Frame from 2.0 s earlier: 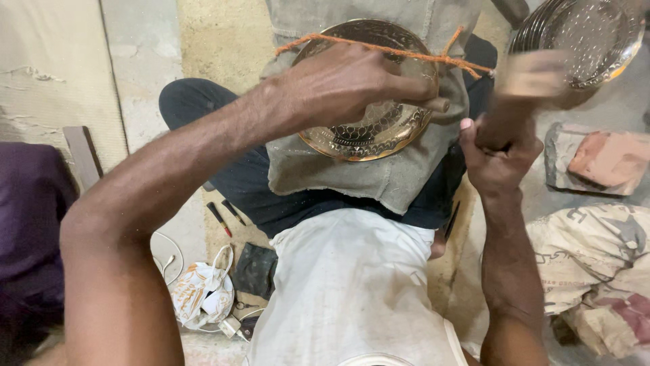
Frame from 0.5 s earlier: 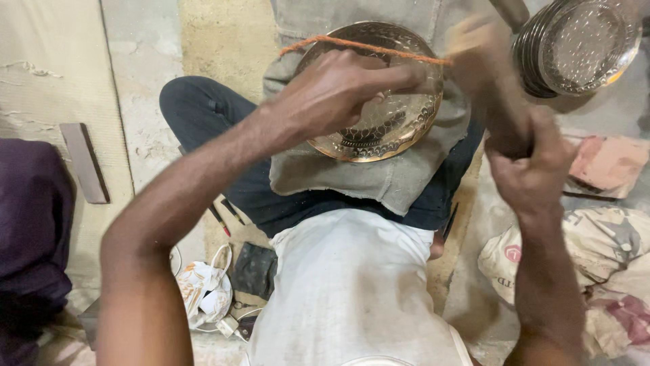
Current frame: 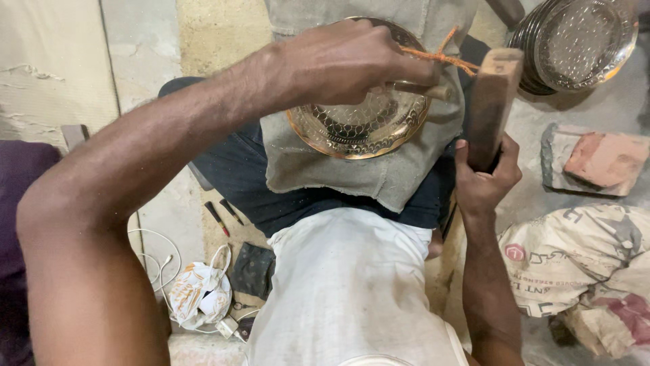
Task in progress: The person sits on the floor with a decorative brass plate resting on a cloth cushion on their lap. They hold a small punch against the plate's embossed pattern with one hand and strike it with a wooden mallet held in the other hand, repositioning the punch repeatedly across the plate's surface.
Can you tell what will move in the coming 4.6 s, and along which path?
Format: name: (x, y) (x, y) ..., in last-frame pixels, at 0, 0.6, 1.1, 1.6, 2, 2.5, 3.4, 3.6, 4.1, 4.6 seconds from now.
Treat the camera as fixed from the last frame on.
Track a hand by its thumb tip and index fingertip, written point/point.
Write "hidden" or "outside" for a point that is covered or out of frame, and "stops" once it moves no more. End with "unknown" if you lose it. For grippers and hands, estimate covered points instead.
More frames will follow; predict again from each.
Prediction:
wooden mallet stick: (492, 112) (513, 111) (484, 85) (517, 33) (409, 24) (414, 21) outside (433, 6) (491, 2) outside
small metal punch: (421, 89) (420, 83) (415, 82) (375, 40) (344, 58) (331, 52) (358, 51) (369, 53) (398, 51) (400, 53)
left hand: (387, 75)/(431, 77) (392, 73)/(439, 69) (391, 73)/(436, 70) (361, 68)/(375, 26) (353, 73)/(339, 34) (352, 71)/(335, 39) (351, 73)/(355, 25) (358, 74)/(374, 26) (361, 83)/(397, 28) (356, 84)/(395, 32)
right hand: (461, 141)/(491, 137) (459, 133)/(491, 132) (472, 115)/(511, 98) (526, 65)/(523, 32) (517, 41)/(511, 28) (517, 44)/(515, 29) (519, 41)/outside (512, 42)/outside (491, 71)/(508, 25) (487, 78)/(512, 33)

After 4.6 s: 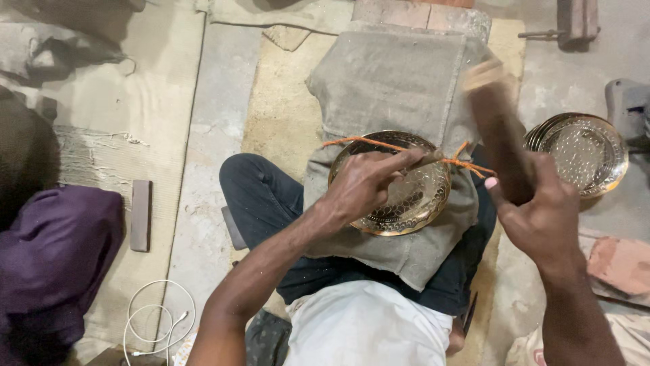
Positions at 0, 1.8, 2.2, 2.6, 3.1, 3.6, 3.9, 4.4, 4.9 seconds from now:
wooden mallet stick: (501, 134) (522, 273) stops
small metal punch: (422, 161) hidden hidden hidden (312, 226) (345, 192) (330, 158) (329, 159) (306, 157)

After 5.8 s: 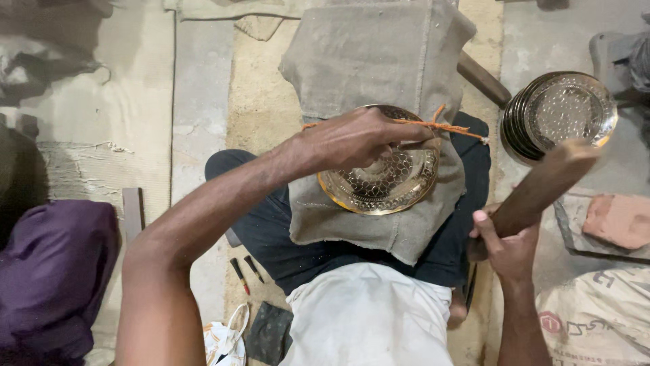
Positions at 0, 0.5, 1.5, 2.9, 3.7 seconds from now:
wooden mallet stick: (532, 198) (514, 158) (390, 102) (520, 69) (441, 95)
small metal punch: (414, 143) (419, 145) hidden (391, 131) (400, 131)
left hand: (388, 148)/(434, 132) (379, 146)/(431, 132) (364, 145)/(350, 126) (360, 158)/(391, 119) (374, 148)/(411, 118)
right hand: (477, 211)/(500, 200) (483, 181)/(512, 157) (472, 102)/(477, 72) (495, 129)/(503, 114) (425, 144)/(455, 128)

